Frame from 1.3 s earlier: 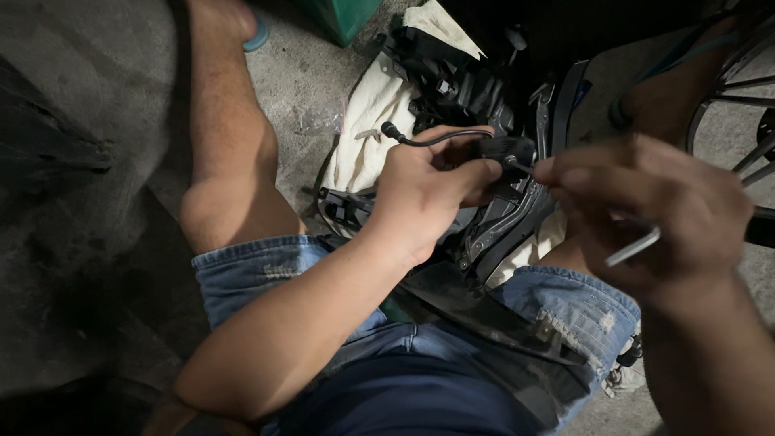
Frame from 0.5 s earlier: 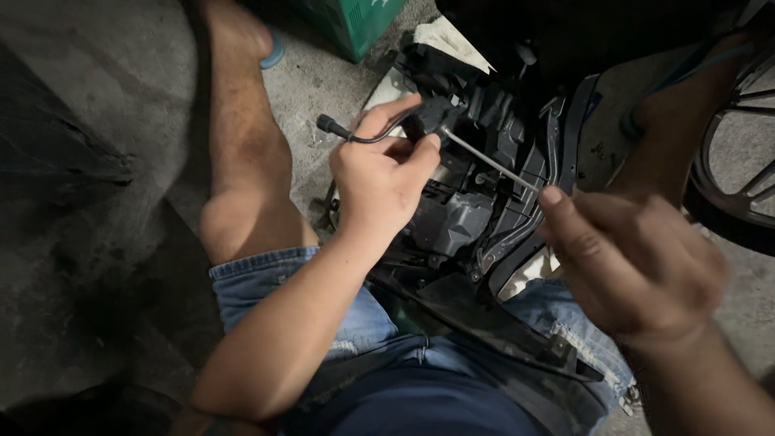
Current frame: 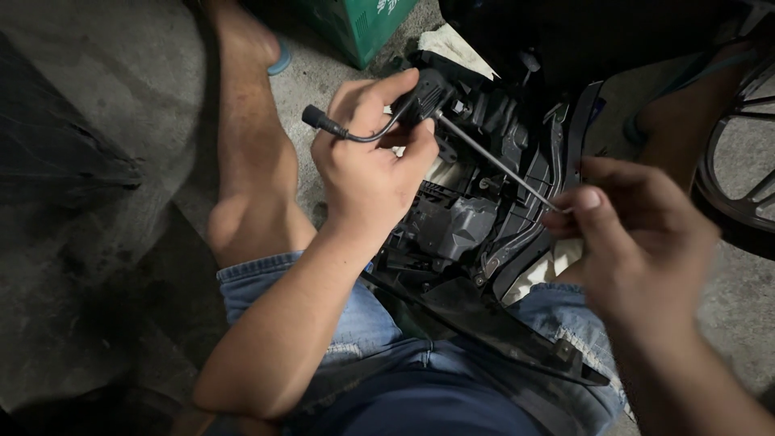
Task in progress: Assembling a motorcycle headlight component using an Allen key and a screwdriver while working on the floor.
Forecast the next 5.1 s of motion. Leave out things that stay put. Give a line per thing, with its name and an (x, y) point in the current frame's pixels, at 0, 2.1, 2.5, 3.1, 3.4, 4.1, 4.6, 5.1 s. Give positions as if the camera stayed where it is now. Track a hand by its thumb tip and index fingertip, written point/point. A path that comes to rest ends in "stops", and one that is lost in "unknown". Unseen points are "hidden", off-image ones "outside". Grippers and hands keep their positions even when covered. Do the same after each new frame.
small black LED light with bracket and cable: (425, 97) (503, 181) (516, 235) (552, 269) (557, 274) (542, 240) (528, 217) (525, 238)
silver Allen key: (509, 173) hidden hidden hidden hidden (574, 318) (583, 306) (582, 313)
left hand: (424, 122)/(411, 78) (477, 211)/(495, 141) (506, 264)/(514, 199) (548, 288)/(533, 225) (558, 299)/(544, 225) (535, 277)/(529, 211) (514, 247)/(512, 202) (511, 262)/(521, 223)

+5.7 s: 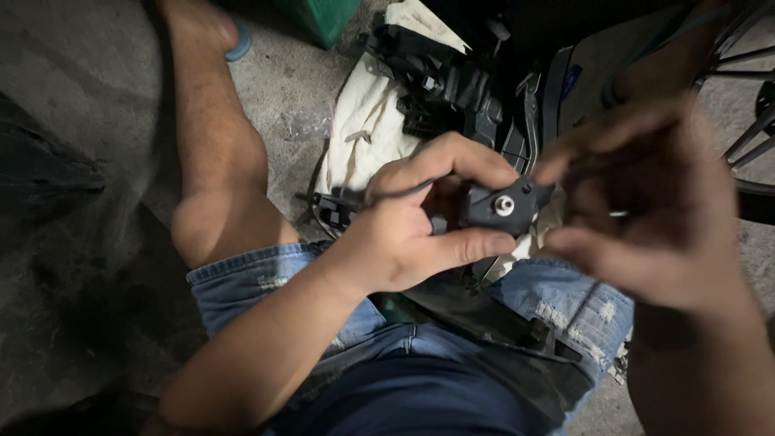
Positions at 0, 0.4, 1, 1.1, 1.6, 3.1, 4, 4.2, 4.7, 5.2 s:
small black LED light with bracket and cable: (499, 207) (479, 231) (482, 236) (482, 238) (484, 251) (476, 243) (481, 253) (480, 252) (483, 235) (493, 229)
silver Allen key: (587, 297) (594, 391) (536, 274) (531, 277) (546, 275) (535, 246) (529, 262) (527, 262) (526, 242) (635, 262)
left hand: (506, 253)/(496, 193) (512, 271)/(484, 197) (502, 257)/(514, 191) (511, 260)/(513, 195) (518, 271)/(514, 208) (496, 276)/(497, 217) (501, 300)/(501, 234) (501, 295)/(499, 228) (501, 273)/(500, 210) (508, 270)/(506, 203)
right hand: (550, 224)/(597, 140) (601, 396)/(581, 370) (565, 306)/(530, 294) (557, 304)/(524, 299) (570, 297)/(545, 304) (576, 259)/(601, 219) (561, 264)/(528, 229) (563, 266)/(523, 230) (539, 250)/(533, 224) (530, 270)/(529, 216)

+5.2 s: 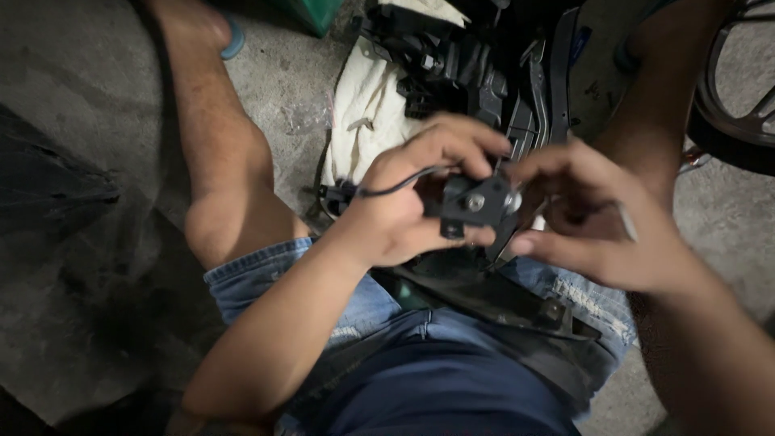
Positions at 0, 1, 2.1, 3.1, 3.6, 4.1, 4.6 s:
small black LED light with bracket and cable: (476, 202) (483, 186) (475, 216) (466, 232) (449, 235) (433, 230) (452, 240)
silver Allen key: (626, 222) hidden (520, 190) (504, 208) hidden hidden hidden
left hand: (493, 243)/(484, 174) (457, 219)/(457, 223) (458, 239)/(457, 240) (458, 254)/(435, 247) (453, 254)/(447, 247) (431, 244)/(434, 241) (452, 257)/(446, 250)
right hand: (519, 241)/(514, 185) (496, 183)/(484, 168) (491, 214)/(493, 210) (498, 235)/(463, 212) (585, 162)/(574, 162) (670, 175)/(654, 181) (554, 234)/(547, 211)

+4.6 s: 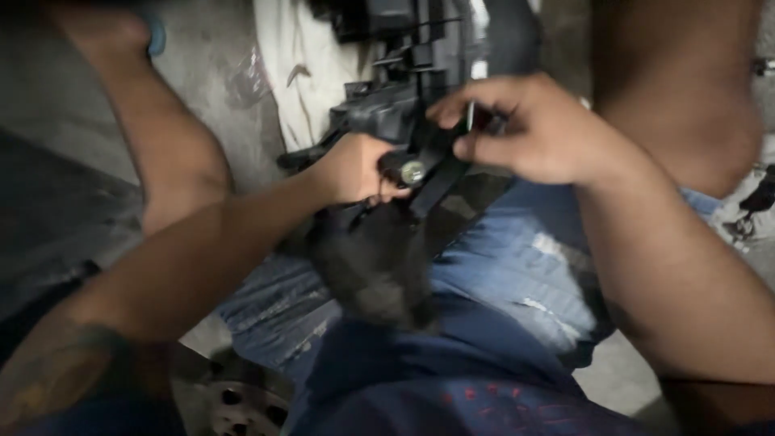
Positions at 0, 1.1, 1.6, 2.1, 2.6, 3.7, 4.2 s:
small black LED light with bracket and cable: (403, 171) (415, 167) (405, 169) (405, 175) (369, 175) stops
silver Allen key: hidden hidden hidden hidden (544, 122) hidden (615, 93)
left hand: (405, 191)/(403, 183) (404, 182)/(418, 168) (400, 191)/(397, 154) (400, 196)/(399, 167) (371, 194)/(374, 169) (369, 185)/(371, 161) (368, 186)/(369, 160)
right hand: (463, 142)/(445, 113) (418, 184)/(399, 154) (423, 182)/(401, 154) (462, 126)/(447, 105) (579, 52)/(561, 61) (634, 51)/(625, 56) (670, 47)/(653, 80)

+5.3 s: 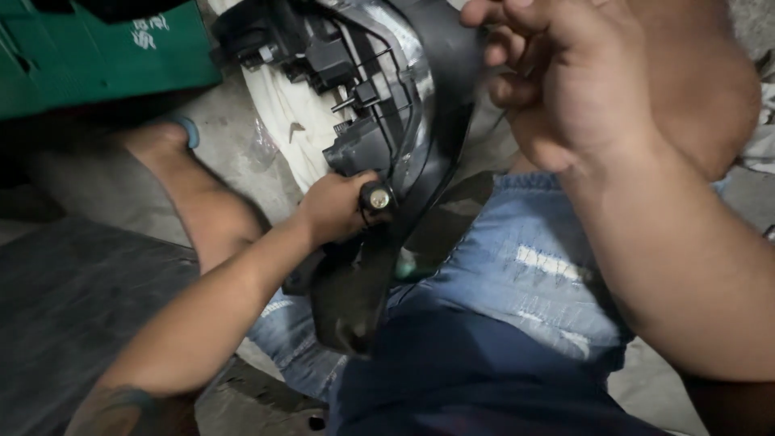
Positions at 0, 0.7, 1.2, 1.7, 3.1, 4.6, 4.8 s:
small black LED light with bracket and cable: (377, 197) (398, 194) (394, 193) (383, 186) (361, 174) (380, 161) (384, 166)
silver Allen key: hidden hidden (401, 151) (405, 134) (390, 126) (392, 119) (400, 113)
left hand: (384, 214)/(375, 194) (404, 217)/(390, 188) (409, 214)/(392, 185) (388, 217)/(391, 202) (352, 214)/(366, 193) (386, 194)/(392, 164) (394, 195)/(396, 166)
right hand: outside/(508, 1) (414, 124)/(406, 120) (405, 203)/(397, 175) (410, 182)/(385, 167) (388, 176)/(361, 159) (390, 170)/(385, 147) (402, 164)/(386, 149)

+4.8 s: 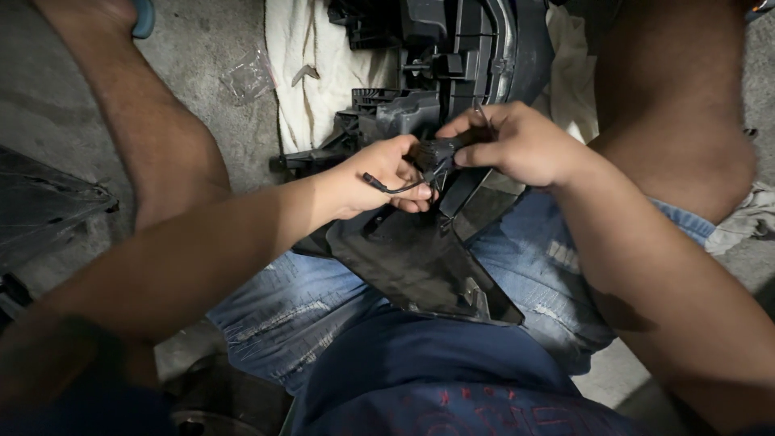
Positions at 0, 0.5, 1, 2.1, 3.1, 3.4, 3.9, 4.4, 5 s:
small black LED light with bracket and cable: (436, 157) (444, 158) (440, 175) (540, 84) (621, 123) (636, 125) hidden hidden hidden
silver Allen key: (482, 116) (502, 125) (491, 132) hidden (634, 151) (653, 140) hidden hidden hidden
screwdriver with orange and black handle: hidden hidden hidden hidden (701, 32) (701, 32) (706, 46) (750, 122) hidden
left hand: (429, 188)/(433, 163) (429, 191)/(442, 170) (414, 205)/(434, 173) (426, 188)/(445, 153) (426, 184)/(441, 160) (434, 184)/(448, 159) (443, 189)/(463, 152) (358, 160)/(358, 124) (296, 179)/(265, 189)
right hand: (461, 161)/(445, 142) (472, 155)/(457, 142) (466, 181)/(447, 156) (577, 101)/(561, 65) (625, 133)/(636, 124) (641, 148)/(655, 133) (678, 69)/(687, 71) (768, 108)/(757, 102) (563, 183)/(553, 164)

